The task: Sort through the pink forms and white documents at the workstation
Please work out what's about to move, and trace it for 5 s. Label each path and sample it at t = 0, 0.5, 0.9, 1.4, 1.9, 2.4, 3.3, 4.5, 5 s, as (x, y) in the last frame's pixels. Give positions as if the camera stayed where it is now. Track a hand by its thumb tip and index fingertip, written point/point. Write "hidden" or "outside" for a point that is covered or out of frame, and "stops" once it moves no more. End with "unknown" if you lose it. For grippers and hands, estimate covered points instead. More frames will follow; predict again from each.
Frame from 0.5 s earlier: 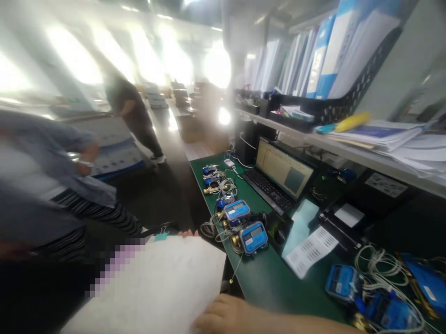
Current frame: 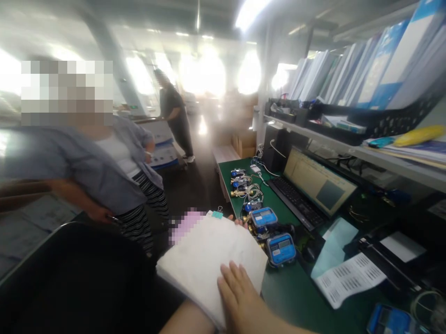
clipped stack of white documents: (211, 263) (280, 214) (277, 236) (275, 231) (280, 223) (273, 212) (264, 196) hidden (245, 198)
bundle of pink forms: (187, 227) (243, 191) (244, 217) (247, 215) (265, 217) (266, 223) (282, 241) (314, 209) (333, 218)
right hand: (226, 323)/(218, 282) (295, 245)/(278, 224) (289, 270)/(273, 255) (288, 266)/(275, 251) (314, 238)/(317, 221) (285, 224)/(292, 223) (306, 242)/(304, 248) (335, 217)/(343, 220) (360, 228)/(371, 234)

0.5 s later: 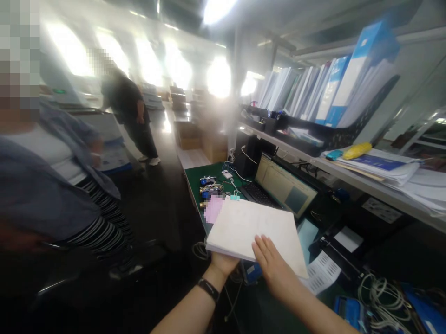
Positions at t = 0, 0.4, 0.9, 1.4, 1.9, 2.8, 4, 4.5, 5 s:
clipped stack of white documents: (255, 234) (252, 254) (250, 249) (254, 240) (247, 226) (237, 209) hidden (216, 212) hidden
bundle of pink forms: (213, 210) (215, 237) (219, 234) (239, 235) (240, 240) (258, 263) (285, 220) (303, 229) (310, 229)
left hand: (222, 230)/(235, 227) (217, 240)/(218, 239) (223, 240)/(218, 220) (236, 218)/(235, 222) (232, 202)/(231, 202) (221, 193)/(220, 192) unknown
right hand: (271, 266)/(253, 245) (266, 290)/(249, 276) (264, 286)/(250, 271) (288, 254)/(290, 236) (259, 237)/(266, 234) (281, 259)/(279, 264) (304, 225)/(309, 227) (325, 235)/(332, 238) (333, 239)/(340, 245)

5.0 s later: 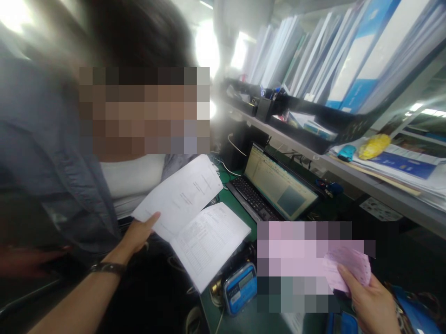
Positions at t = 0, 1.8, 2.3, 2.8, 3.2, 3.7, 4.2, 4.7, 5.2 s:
bundle of pink forms: (314, 255) (242, 299) (237, 260) (245, 316) (229, 326) (253, 288) (237, 293) (220, 301) (214, 305)

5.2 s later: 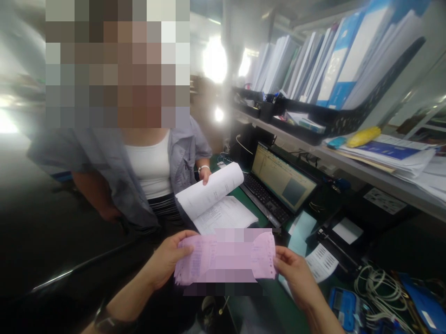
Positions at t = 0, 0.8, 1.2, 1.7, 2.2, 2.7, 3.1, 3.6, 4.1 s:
bundle of pink forms: (225, 257) (219, 263) (217, 265) (219, 256) (220, 252) (220, 251) (225, 254) (228, 253) (230, 252)
left hand: (197, 246)/(198, 238) (190, 254)/(193, 243) (188, 261)/(192, 254) (193, 255)/(194, 247) (193, 252)/(195, 245) (197, 248)/(199, 242) (203, 255)/(195, 241) (205, 260)/(203, 254) (206, 250)/(206, 245)
right hand: (274, 257)/(269, 250) (264, 256)/(262, 251) (258, 249)/(258, 247) (255, 239)/(255, 238) (256, 237)/(256, 235) (254, 232)/(253, 235) (254, 243)/(254, 239) (251, 230)/(253, 236) (254, 222)/(257, 229)

